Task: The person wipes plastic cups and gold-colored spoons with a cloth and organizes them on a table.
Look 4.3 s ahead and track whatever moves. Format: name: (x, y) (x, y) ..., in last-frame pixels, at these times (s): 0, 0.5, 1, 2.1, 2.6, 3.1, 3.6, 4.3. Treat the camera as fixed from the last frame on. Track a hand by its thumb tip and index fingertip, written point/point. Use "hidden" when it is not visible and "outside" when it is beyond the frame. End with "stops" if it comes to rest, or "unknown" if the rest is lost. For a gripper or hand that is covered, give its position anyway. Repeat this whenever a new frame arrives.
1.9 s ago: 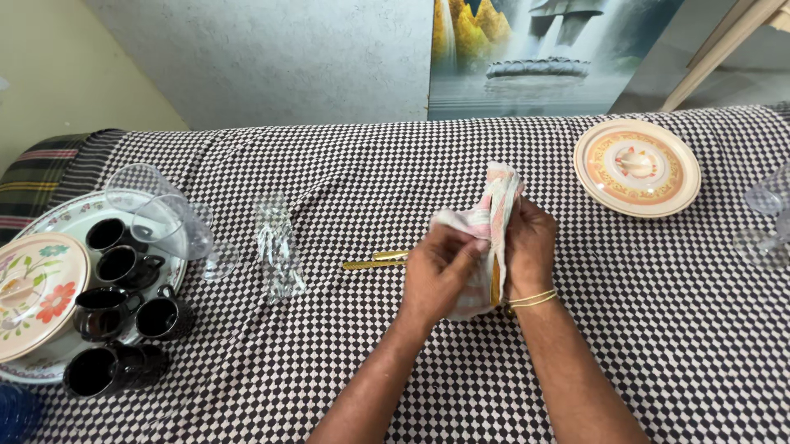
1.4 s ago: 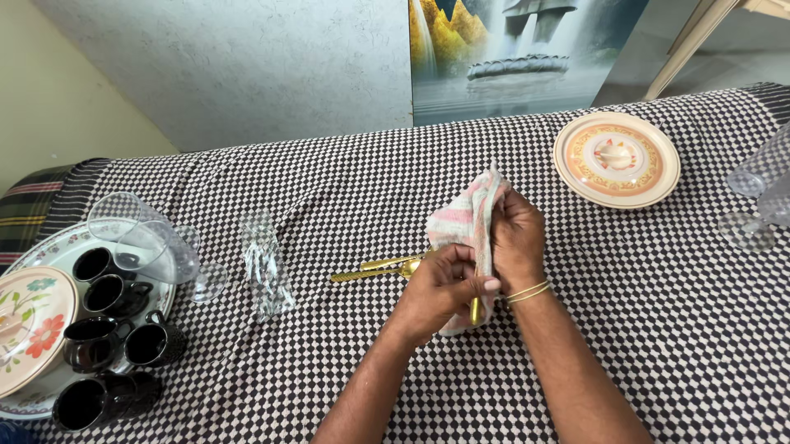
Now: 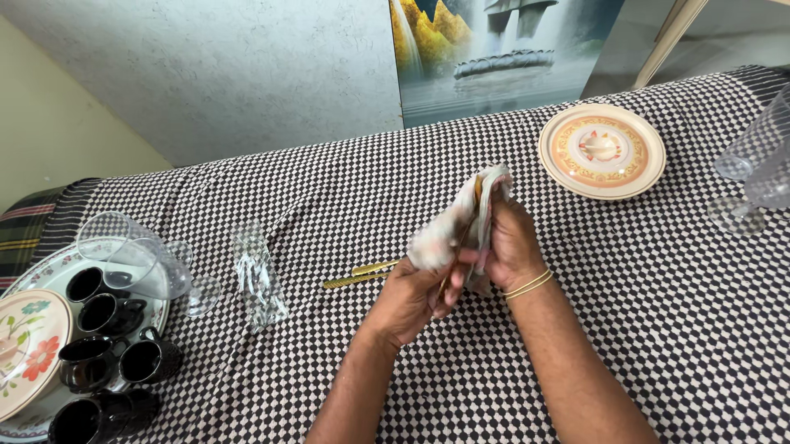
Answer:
pink and white striped cloth: (459, 226) (424, 247) (441, 275) (443, 290) (423, 238) (456, 246) (535, 208) (547, 207)
gold spoon: (467, 234) (432, 204) (375, 226) (364, 230) (428, 287) (435, 256) (373, 227) (375, 229)
gold spoon: (385, 264) (385, 264) (385, 264) (385, 264) (385, 264) (385, 264) (385, 264) (409, 266)
left hand: (448, 259)/(467, 257) (424, 244)/(400, 232) (336, 215)/(348, 221) (333, 219)/(341, 217) (421, 252)/(405, 225) (438, 263)/(443, 260) (372, 238)/(362, 227) (427, 261)/(425, 251)
right hand: (500, 181)/(472, 199) (438, 217)/(424, 221) (441, 252)/(439, 262) (441, 260)/(443, 274) (421, 232)/(417, 226) (456, 219)/(453, 215) (616, 160)/(581, 137) (610, 180)/(586, 145)

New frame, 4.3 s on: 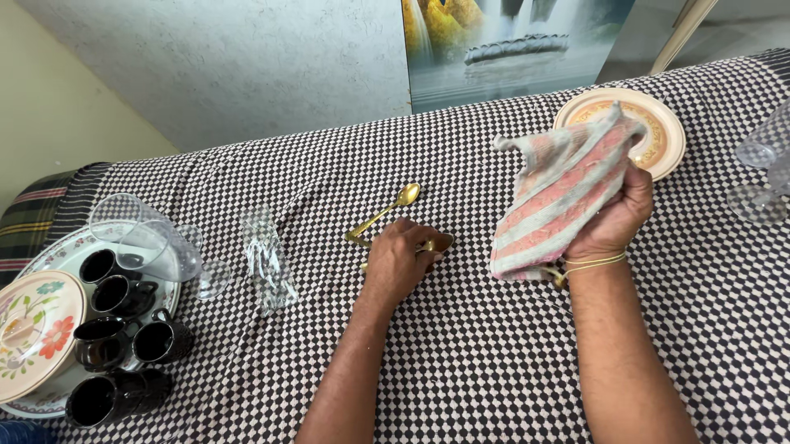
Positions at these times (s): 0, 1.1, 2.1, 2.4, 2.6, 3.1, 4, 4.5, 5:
pink and white striped cloth: (562, 191) (482, 199) (472, 207) (495, 206) (496, 204) (458, 242) (461, 239) (458, 266) (436, 282)
gold spoon: (426, 245) (493, 261) (449, 201) (456, 235) (455, 238) (418, 210) (246, 258) (270, 229) (348, 230)
left hand: (437, 247)/(436, 237) (487, 259)/(481, 260) (450, 231)/(462, 239) (470, 247)/(476, 255) (476, 250)/(479, 261) (446, 229)/(452, 245) (342, 190)/(347, 187) (321, 194)/(327, 189) (347, 198)/(348, 190)
right hand: (629, 162)/(604, 126) (492, 173)/(478, 174) (470, 193)/(462, 187) (508, 172)/(494, 171) (522, 163)/(512, 157) (457, 207)/(438, 208) (454, 208)/(438, 210) (447, 237)/(442, 243) (435, 266)/(435, 271)

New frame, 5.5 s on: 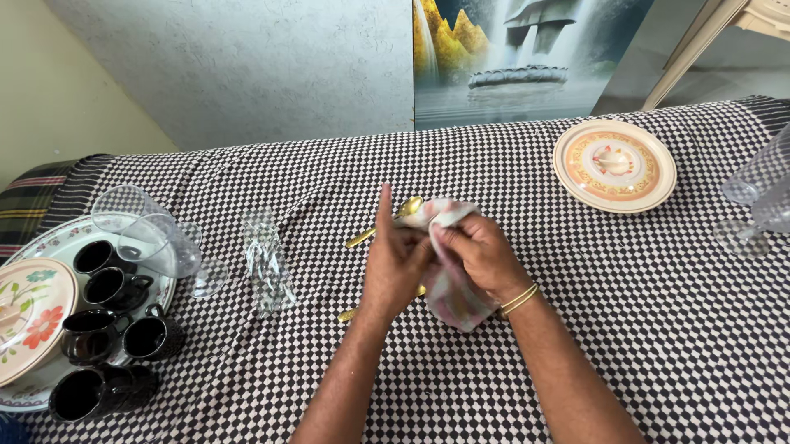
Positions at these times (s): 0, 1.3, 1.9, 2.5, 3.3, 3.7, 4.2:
pink and white striped cloth: (452, 265) (470, 254) (472, 263) (466, 240) (473, 230) (457, 245) (457, 262)
gold spoon: (420, 237) (451, 249) (414, 235) (431, 211) (457, 263) (465, 272) (450, 252)
left hand: (431, 240)/(383, 187) (433, 258)/(426, 219) (387, 240)/(397, 211) (416, 227)/(398, 195) (460, 240)/(456, 249) (437, 228)/(428, 217) (432, 226)/(431, 216)
right hand: (438, 225)/(425, 222) (469, 234)/(469, 228) (481, 229)/(479, 221) (490, 220)/(468, 189) (482, 202)/(475, 194) (456, 212)/(444, 223) (442, 223)/(430, 224)

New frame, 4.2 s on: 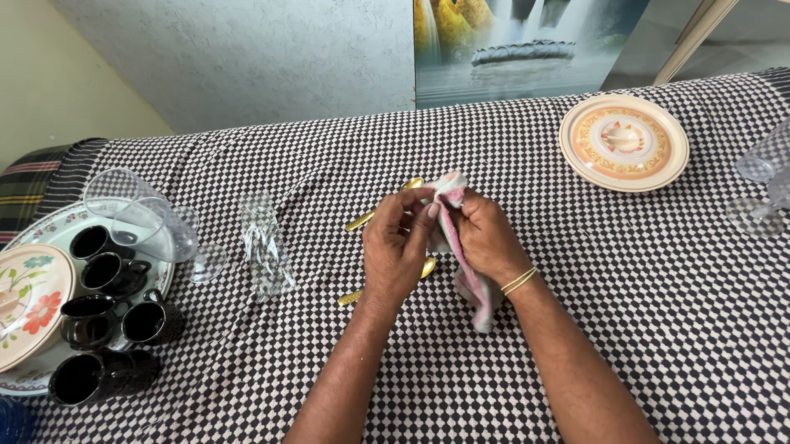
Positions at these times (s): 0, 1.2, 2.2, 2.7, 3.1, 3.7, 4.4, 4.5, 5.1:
pink and white striped cloth: (459, 244) (441, 258) (459, 205) (516, 188) (518, 196) (502, 197) (499, 193) (488, 197) (434, 222)
gold spoon: (452, 234) (412, 208) (435, 240) (397, 229) (392, 227) (391, 204) (379, 213) stops
gold spoon: (385, 285) (385, 285) (385, 285) (385, 285) (385, 285) (385, 285) (413, 270) (418, 269) (426, 267)
left hand: (432, 208)/(431, 197) (381, 194)/(382, 189) (412, 205)/(388, 182) (413, 206)/(410, 193) (384, 228)/(384, 235) (384, 216)/(390, 215) (425, 271)/(423, 262) (421, 262)/(423, 261) (414, 210)/(415, 195)
right hand: (443, 204)/(431, 206) (435, 224)/(427, 235) (476, 174)/(469, 172) (560, 150)/(546, 146) (562, 154)/(549, 151) (534, 160)/(522, 162) (543, 166)/(514, 155) (545, 167)/(503, 162) (426, 217)/(420, 190)

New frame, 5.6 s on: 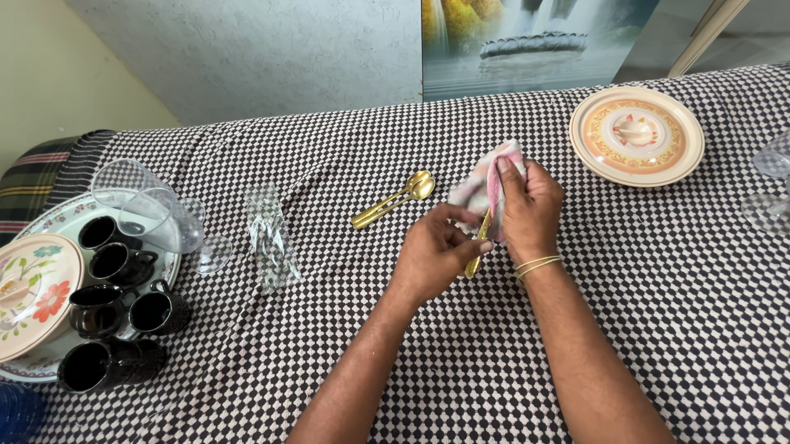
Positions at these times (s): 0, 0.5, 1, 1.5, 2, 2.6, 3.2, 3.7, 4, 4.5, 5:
pink and white striped cloth: (489, 185) (480, 191) (450, 205) (447, 227) (440, 224) (433, 244) (445, 262) (467, 250) (439, 216) (448, 253) (439, 234)
gold spoon: (483, 232) (483, 228) (465, 210) (449, 237) (438, 244) (409, 206) (420, 208) (398, 213) (411, 214) (394, 190) (431, 203)
left hand: (486, 248)/(473, 226) (490, 238)/(480, 228) (471, 252)/(460, 230) (427, 202)/(432, 194) (430, 209)/(426, 199) (391, 184)/(394, 182) (405, 189)/(407, 188) (372, 180)/(374, 170) (401, 190)/(407, 184) (360, 169)/(362, 168) (418, 189)/(420, 179)
right hand: (504, 158)/(495, 172) (499, 162)/(480, 179) (473, 185)/(465, 203) (448, 193)/(440, 200) (444, 193)/(436, 195) (419, 222)/(420, 229) (431, 211)/(421, 207) (473, 232)/(472, 242) (449, 204)/(427, 199) (452, 247)/(441, 257) (432, 212)/(424, 206)

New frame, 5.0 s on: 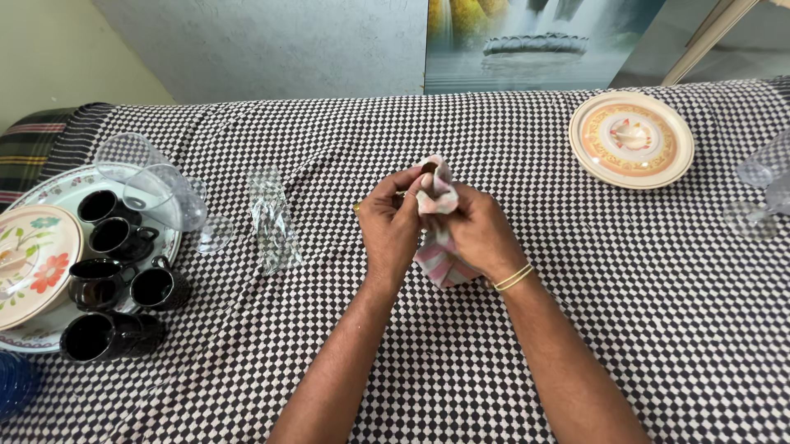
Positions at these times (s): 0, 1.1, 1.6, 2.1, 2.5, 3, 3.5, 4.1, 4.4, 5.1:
pink and white striped cloth: (438, 228) (492, 173) (463, 203) (473, 196) (499, 212) (500, 212) (710, 349) (572, 292) (499, 262) (478, 285)
gold spoon: (432, 197) (474, 211) (455, 213) (433, 198) (430, 206) (392, 196) (402, 198) stops
clear plastic wrapper: (274, 221) (274, 221) (274, 221) (274, 221) (274, 221) (274, 221) (288, 186) (348, 191) (410, 192) hidden
left hand: (420, 183)/(422, 173) (476, 241)/(470, 227) (455, 223)/(460, 225) (428, 210)/(438, 219) (426, 214)/(422, 218) (379, 194)/(355, 186) (293, 209)/(287, 194) (345, 190)/(347, 162) (391, 203)/(410, 161) (429, 228)/(487, 197)
right hand: (432, 206)/(424, 200) (500, 162)/(506, 143) (465, 181)/(462, 175) (487, 174)/(483, 161) (518, 165)/(518, 159) (532, 158)/(521, 172) (622, 188)/(616, 177) (563, 189)/(575, 168) (465, 188)/(493, 143) (501, 177)/(508, 120)

